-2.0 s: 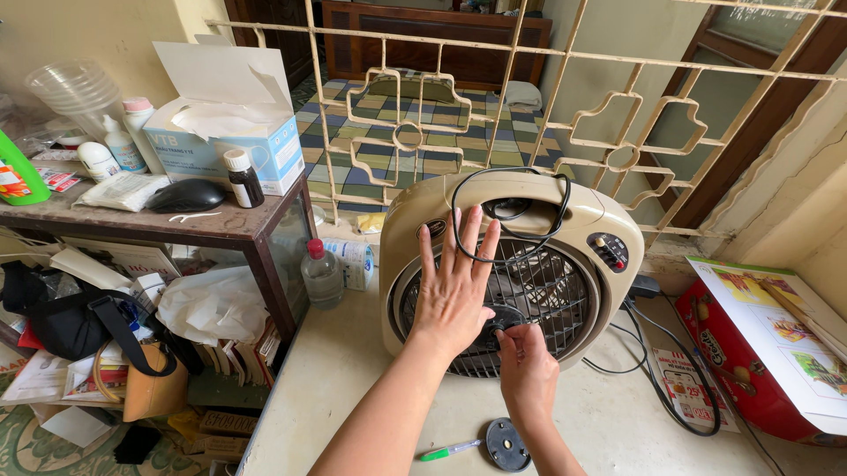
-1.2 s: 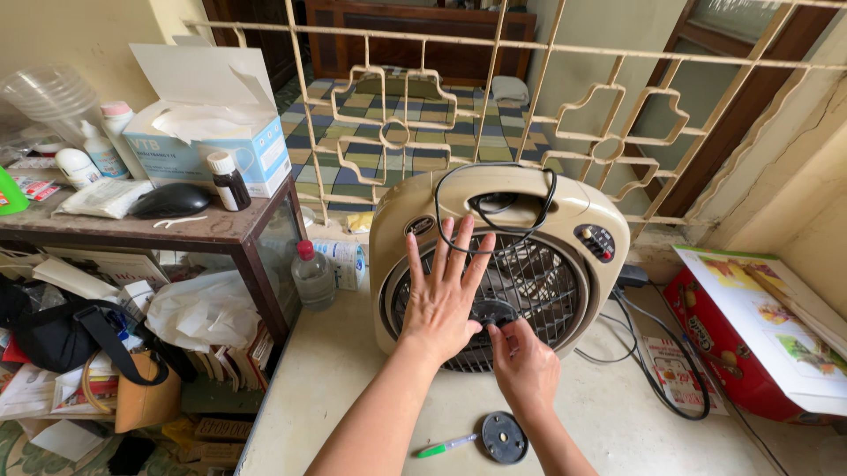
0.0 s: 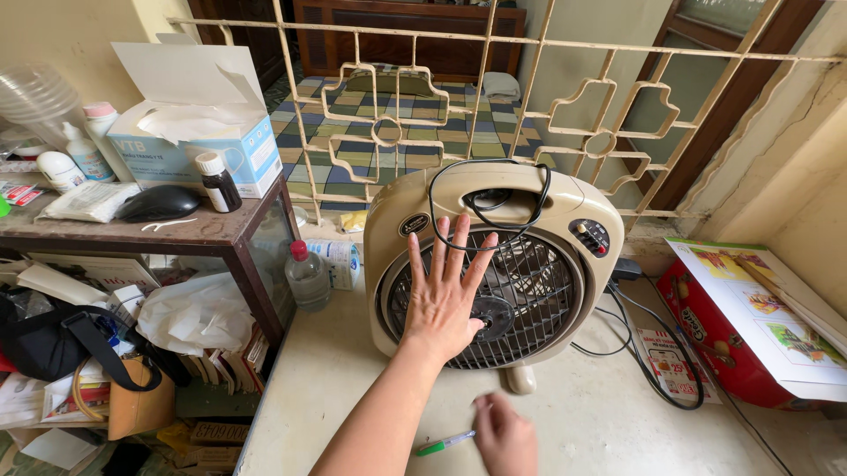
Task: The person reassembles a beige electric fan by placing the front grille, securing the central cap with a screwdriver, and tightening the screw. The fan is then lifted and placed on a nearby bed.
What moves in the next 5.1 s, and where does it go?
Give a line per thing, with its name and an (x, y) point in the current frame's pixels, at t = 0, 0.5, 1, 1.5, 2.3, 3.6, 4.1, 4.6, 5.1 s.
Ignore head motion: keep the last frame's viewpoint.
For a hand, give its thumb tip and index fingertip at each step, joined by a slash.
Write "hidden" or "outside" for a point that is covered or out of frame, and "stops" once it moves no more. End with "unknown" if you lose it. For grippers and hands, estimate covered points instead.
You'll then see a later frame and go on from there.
green-handled screwdriver with clear shaft: (443, 443) (462, 446) (467, 445) (524, 378) (521, 370) (535, 363) (528, 357) stops
left hand: (482, 329)/(492, 235) (486, 331)/(495, 236) (485, 332)/(496, 237) (489, 333)/(500, 238) (488, 335)/(501, 241) (497, 329)/(505, 235) (508, 273)/(495, 217) (508, 244)/(492, 199) (503, 227)/(495, 183)
right hand: (478, 402)/(479, 402) (438, 460)/(454, 458) (472, 465)/(472, 449) (519, 388)/(528, 379) (518, 369)/(524, 361) (526, 364)/(531, 359) (526, 359)/(528, 358) (517, 357)/(533, 353) (516, 359)/(529, 365)

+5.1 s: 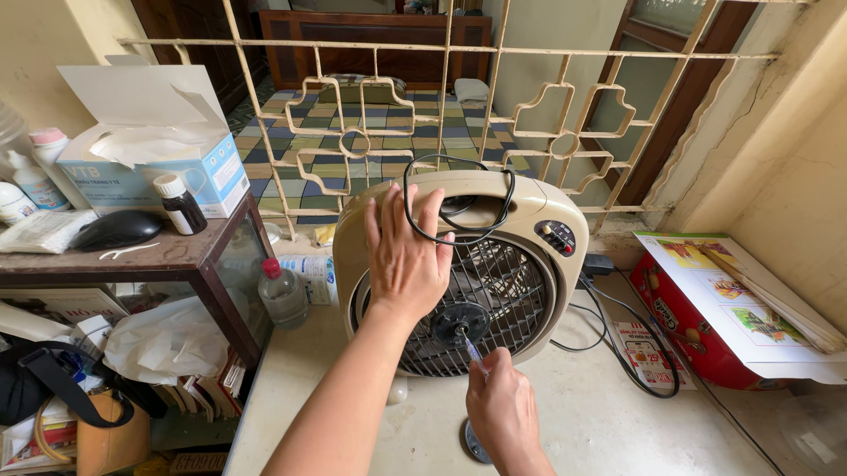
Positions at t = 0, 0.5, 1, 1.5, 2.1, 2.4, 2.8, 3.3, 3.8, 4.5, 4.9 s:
left hand: (448, 232)/(434, 188) (434, 241)/(432, 183) (437, 241)/(426, 180) (444, 247)/(427, 181) stops
right hand: (476, 364)/(489, 369) (485, 359)/(484, 373) (487, 355)/(480, 368) (484, 351)/(476, 377) (466, 355)/(472, 366) (460, 357)/(472, 363) (461, 362)/(476, 369) (470, 360)/(480, 370) (469, 357)/(474, 372) (479, 348)/(467, 358) (471, 347)/(472, 369)

